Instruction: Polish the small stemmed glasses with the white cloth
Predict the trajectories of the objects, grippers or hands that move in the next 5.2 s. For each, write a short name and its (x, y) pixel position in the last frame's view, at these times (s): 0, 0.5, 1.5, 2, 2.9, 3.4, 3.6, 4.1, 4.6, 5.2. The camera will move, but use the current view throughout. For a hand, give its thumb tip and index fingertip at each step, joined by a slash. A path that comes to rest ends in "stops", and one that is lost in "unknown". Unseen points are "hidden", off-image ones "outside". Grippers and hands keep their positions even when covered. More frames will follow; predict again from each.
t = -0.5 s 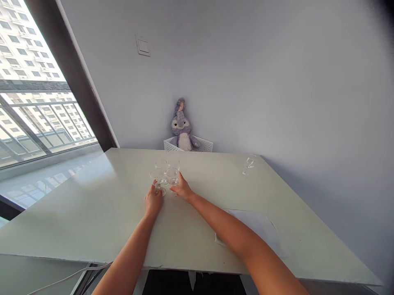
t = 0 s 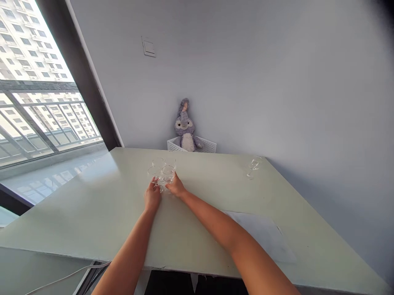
small clear stemmed glass: (254, 167) (254, 167) (214, 174) (147, 186) (147, 186) (147, 186) (147, 186) (147, 186) (147, 186) (140, 190)
small clear stemmed glass: (154, 176) (144, 178) stops
small clear stemmed glass: (158, 170) (150, 171) stops
white cloth: (259, 235) (259, 235) (259, 235) (259, 235) (206, 192) (228, 162) (266, 172) (225, 177) (220, 234) (286, 223)
left hand: (157, 186)/(156, 178) (146, 187)/(135, 179) (145, 185)/(129, 180) (142, 201)/(131, 198) (166, 235)/(163, 225) unknown
right hand: (165, 185)/(168, 171) (167, 185)/(168, 173) (209, 177)/(209, 176) (159, 206)/(156, 193) (203, 202)/(197, 198) (225, 164)/(223, 164) (263, 172)/(261, 172) (222, 183)/(220, 182) (214, 250)/(209, 236) (273, 217)/(274, 214)

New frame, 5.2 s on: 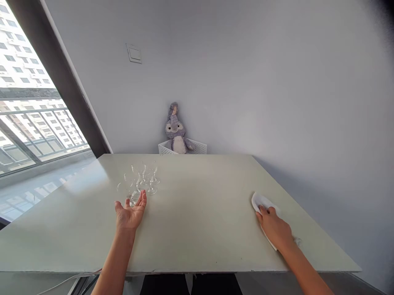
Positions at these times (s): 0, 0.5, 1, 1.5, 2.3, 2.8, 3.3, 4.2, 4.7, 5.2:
small clear stemmed glass: (128, 195) (144, 194) (189, 199) (195, 205) (199, 211) (196, 216) (195, 211) (200, 191) (204, 199) (201, 177)
white cloth: (268, 215) (251, 221) (211, 215) (203, 230) (206, 232) (201, 229) (201, 225) (234, 184) (207, 197) (202, 180)
left hand: (118, 201)/(128, 197) (142, 194)/(149, 190) (185, 199)/(185, 187) (197, 214)/(197, 198) (202, 211)/(205, 202) (196, 210)/(201, 204) (198, 209)/(201, 199) (192, 201)/(191, 210) (196, 206)/(199, 202) (198, 189)/(197, 178)
right hand: (259, 211)/(260, 209) (255, 215)/(249, 216) (214, 213)/(209, 200) (207, 212)/(202, 222) (205, 225)/(201, 236) (197, 233)/(195, 242) (200, 223)/(199, 230) (226, 197)/(222, 192) (204, 182)/(210, 189) (198, 184)/(195, 184)

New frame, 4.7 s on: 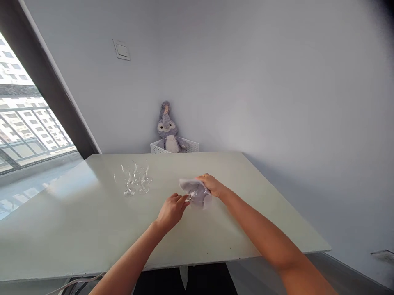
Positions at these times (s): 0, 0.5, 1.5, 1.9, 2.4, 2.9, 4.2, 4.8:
small clear stemmed glass: (194, 194) (192, 173) (177, 180) (177, 178) (168, 176) (193, 171) (223, 158) (223, 158)
small clear stemmed glass: (142, 181) (142, 181) (142, 181) (142, 181) (142, 181) (142, 181) (142, 181) (150, 176)
white cloth: (196, 192) (192, 177) (186, 187) (189, 199) (188, 214) (194, 214) (194, 214) (194, 199)
left hand: (187, 203)/(190, 198) (189, 186)/(189, 175) (181, 181)/(176, 175) (178, 180)/(177, 173) (179, 182)/(166, 171) (193, 192)/(184, 175) (137, 187)/(141, 188) (148, 177)/(152, 180)
right hand: (195, 179)/(200, 185) (189, 181)/(186, 181) (188, 194)/(185, 188) (187, 194)/(186, 191) (182, 203)/(184, 197) (191, 178)/(191, 178) (203, 184)/(205, 188) (201, 188)/(202, 187)

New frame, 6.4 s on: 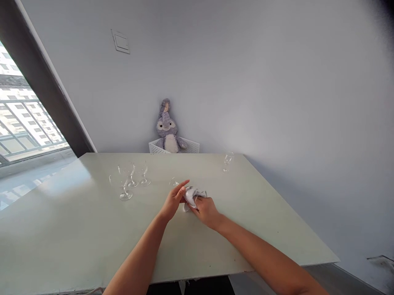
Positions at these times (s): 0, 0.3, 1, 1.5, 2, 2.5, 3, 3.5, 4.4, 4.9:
small clear stemmed glass: (187, 191) (194, 189) (191, 189) (194, 182) (191, 180) (180, 186) (166, 186) (204, 169) (219, 163) (219, 163)
white cloth: (193, 197) (204, 197) (198, 185) (196, 185) (194, 194) (192, 200) (187, 218) (194, 199) (195, 199) (196, 209)
left hand: (186, 188)/(190, 182) (193, 199)/(192, 190) (191, 200)/(191, 205) (188, 192)/(189, 184) (190, 193)/(190, 184) (185, 188)/(179, 179) (178, 184)/(166, 179) (196, 199)/(190, 188) (199, 204)/(201, 202) unknown
right hand: (189, 205)/(188, 203) (203, 198)/(203, 199) (195, 202)/(192, 197) (200, 179)/(197, 182) (190, 190)/(190, 191) (188, 199)/(185, 195) (186, 211)/(190, 202) (197, 177)/(197, 181) (214, 173)/(215, 176) (202, 195)/(201, 193)

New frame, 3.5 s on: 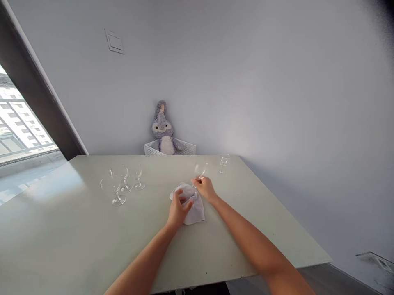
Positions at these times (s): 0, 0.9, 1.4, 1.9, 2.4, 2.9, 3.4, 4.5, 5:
small clear stemmed glass: (200, 172) (216, 165) stops
small clear stemmed glass: (139, 179) (139, 179) (140, 178) (141, 178) (174, 192) (179, 194) (183, 196) (182, 200) (185, 198)
white cloth: (190, 204) (191, 204) (193, 213) (197, 211) (183, 213) (187, 220) (189, 220) (195, 206) (197, 205)
left hand: (192, 202)/(186, 191) (195, 207)/(197, 205) unknown
right hand: (193, 180)/(193, 184) (211, 175)/(211, 178) (198, 199)/(198, 197) (205, 194)/(204, 195) (191, 201)/(186, 191) (196, 197)/(193, 196) (191, 203)/(191, 202) (184, 211)/(183, 206) (189, 211)/(188, 207)

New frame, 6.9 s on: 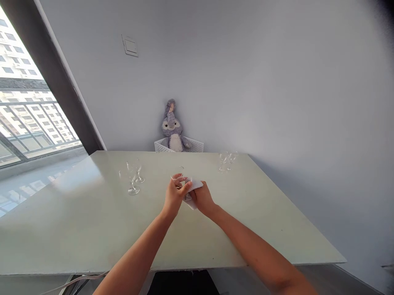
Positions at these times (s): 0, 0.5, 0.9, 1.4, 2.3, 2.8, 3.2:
small clear stemmed glass: (183, 183) (181, 185) (171, 187) (191, 192) (227, 164) stops
white cloth: (196, 192) (195, 194) (193, 205) (198, 221) (198, 221) (197, 219) (197, 218)
left hand: (190, 183)/(186, 177) (192, 189)/(185, 179) (175, 187)/(171, 179) (198, 200)/(189, 183) (168, 209)/(164, 200) (125, 185)/(130, 187) (119, 178)/(128, 176)

